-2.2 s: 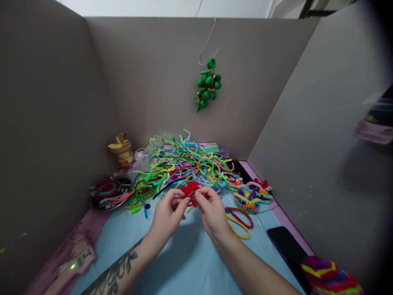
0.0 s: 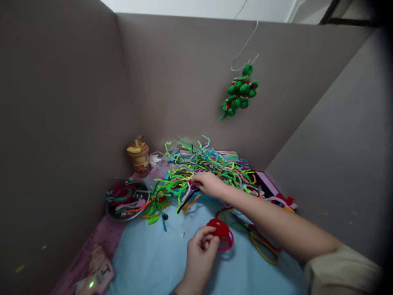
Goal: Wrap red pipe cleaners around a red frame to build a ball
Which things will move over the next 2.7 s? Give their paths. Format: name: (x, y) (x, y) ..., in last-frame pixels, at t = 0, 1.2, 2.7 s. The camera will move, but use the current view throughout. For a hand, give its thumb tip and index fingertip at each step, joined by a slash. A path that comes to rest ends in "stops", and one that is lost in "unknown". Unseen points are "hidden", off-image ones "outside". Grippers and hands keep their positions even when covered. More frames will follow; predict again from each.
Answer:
red woven pipe cleaner ball frame: (220, 234) (212, 229) (213, 231)
red pipe cleaner: hidden (193, 176) (209, 121)
left hand: (220, 238)/(217, 232) (211, 228)/(207, 223) (209, 226)/(208, 224)
right hand: (197, 184)/(191, 186) (210, 138)/(208, 135) (217, 112)/(212, 121)

